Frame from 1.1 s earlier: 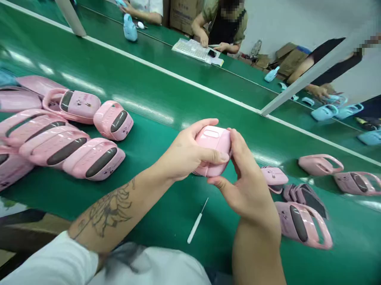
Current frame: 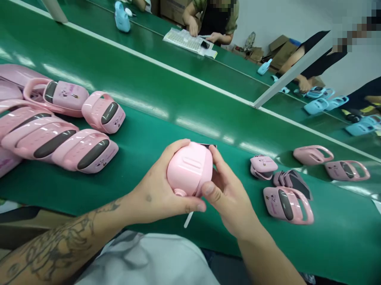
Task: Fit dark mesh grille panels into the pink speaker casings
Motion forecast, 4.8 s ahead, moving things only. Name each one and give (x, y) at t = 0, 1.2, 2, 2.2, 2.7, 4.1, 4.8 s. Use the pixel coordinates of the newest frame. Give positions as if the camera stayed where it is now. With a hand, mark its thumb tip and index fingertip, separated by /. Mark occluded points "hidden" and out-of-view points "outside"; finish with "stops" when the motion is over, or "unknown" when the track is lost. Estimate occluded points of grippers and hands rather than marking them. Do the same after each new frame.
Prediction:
pink speaker casing with handle: (190, 169) (177, 211) (174, 203) (160, 185) (182, 200) (175, 204) (175, 207)
left hand: (205, 204)/(188, 143) (190, 236)/(178, 188) (185, 226)/(175, 181) (167, 225)/(150, 159) (172, 221)/(170, 170) (172, 222)/(174, 185) (174, 222)/(173, 181)
right hand: (202, 180)/(207, 144) (180, 233)/(187, 183) (181, 225)/(191, 178) (201, 192)/(187, 171) (188, 220)/(208, 179) (172, 223)/(195, 184) (180, 223)/(186, 215)

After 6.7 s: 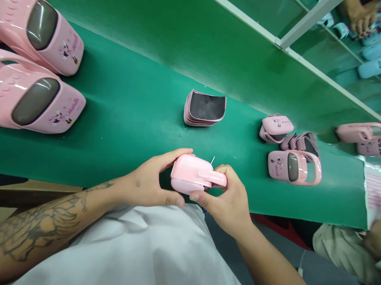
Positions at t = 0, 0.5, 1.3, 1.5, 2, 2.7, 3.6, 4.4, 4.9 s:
pink speaker casing with handle: (193, 175) (190, 179) (193, 180) (194, 180) (197, 181) (170, 181) (161, 185) (191, 143) (179, 142)
left hand: (186, 203)/(194, 150) (177, 200)/(194, 155) (184, 197)/(196, 156) (187, 199)/(195, 157) (185, 156)/(200, 150) (133, 147)/(175, 159) (128, 158)/(164, 167) (132, 113)/(163, 122) unknown
right hand: (188, 191)/(212, 184) (188, 200)/(211, 195) (194, 196)/(214, 197) (198, 197)/(214, 194) (191, 193)/(214, 197) (155, 199)/(187, 199) (158, 198)/(161, 167) (260, 135)/(208, 118) (221, 176)/(222, 103)

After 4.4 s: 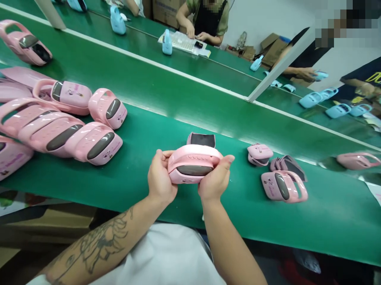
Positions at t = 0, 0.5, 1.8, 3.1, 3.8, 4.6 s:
pink speaker casing with handle: (193, 165) (187, 160) (185, 166) (183, 189) (183, 185) (181, 185)
left hand: (158, 148)/(175, 153) (147, 129)/(186, 142) (150, 144)/(166, 146) (185, 203)/(188, 182) (182, 195)/(186, 175) (182, 196)/(183, 175)
right hand: (232, 156)/(203, 149) (208, 173)/(206, 141) (187, 181)/(200, 152) (181, 200)/(183, 174) (175, 204)/(181, 172) (176, 198)/(180, 170)

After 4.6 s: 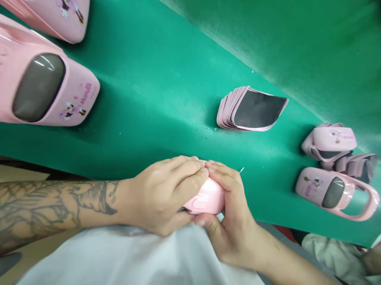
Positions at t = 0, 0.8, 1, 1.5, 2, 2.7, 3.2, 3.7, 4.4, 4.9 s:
pink speaker casing with handle: (206, 196) (204, 181) (192, 195) (204, 198) (183, 232) (180, 245) (194, 244) (195, 240) (235, 218) (222, 216)
left hand: (205, 208)/(210, 176) (204, 169)/(191, 171) (202, 171)/(192, 176) (209, 262)/(223, 169) (211, 201)/(196, 185) (211, 221)/(199, 209) outside/(205, 246) (200, 282)/(218, 230) outside/(260, 195) (249, 283)/(250, 191)
right hand: (197, 222)/(208, 167) (201, 204)/(220, 184) (210, 202)/(199, 194) (192, 202)/(224, 198) (181, 238)/(196, 218) (183, 248)/(184, 230) (195, 246)/(207, 232) (197, 249)/(202, 224) (208, 228)/(303, 214) (208, 219)/(275, 213)

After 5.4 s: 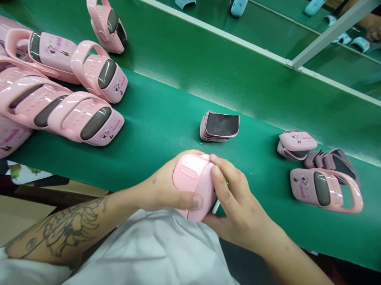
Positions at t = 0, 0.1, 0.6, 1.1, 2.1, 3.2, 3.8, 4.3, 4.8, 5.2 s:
pink speaker casing with handle: (194, 184) (194, 184) (192, 190) (195, 180) (193, 180) (188, 188) (189, 180) (180, 169) (189, 170) (190, 172)
left hand: (203, 207)/(206, 159) (202, 210)/(205, 159) (201, 220)/(202, 157) (208, 186)/(207, 158) (211, 179)/(208, 164) (207, 194)/(196, 158) (210, 169)/(208, 164) (190, 194)/(184, 139) (194, 196)/(186, 148) (190, 185)/(186, 147)
right hand: (196, 204)/(212, 165) (196, 205)/(211, 166) (198, 208)/(211, 175) (189, 223)/(211, 156) (187, 214)/(208, 152) (182, 211)/(198, 169) (179, 212)/(200, 153) (210, 188)/(220, 145) (186, 189)/(218, 146) (189, 190)/(219, 146)

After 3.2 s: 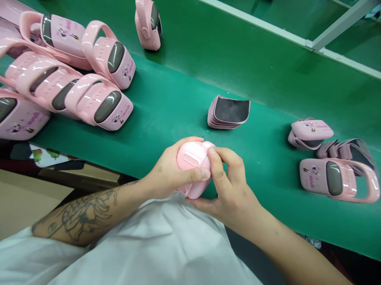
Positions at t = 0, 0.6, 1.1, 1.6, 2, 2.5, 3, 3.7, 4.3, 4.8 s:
pink speaker casing with handle: (195, 168) (196, 161) (188, 149) (196, 153) (197, 153) (214, 137) (210, 135) (204, 131) (216, 145) (195, 161)
left hand: (214, 172)/(203, 142) (218, 149)/(215, 148) (199, 170)/(192, 121) (201, 175)/(193, 132) (197, 164)/(193, 130) (201, 139)/(202, 115) unknown
right hand: (188, 190)/(206, 147) (186, 190)/(207, 134) (217, 168)/(228, 129) (193, 170)/(225, 130) (196, 169)/(226, 129) (278, 129)/(222, 120) unknown

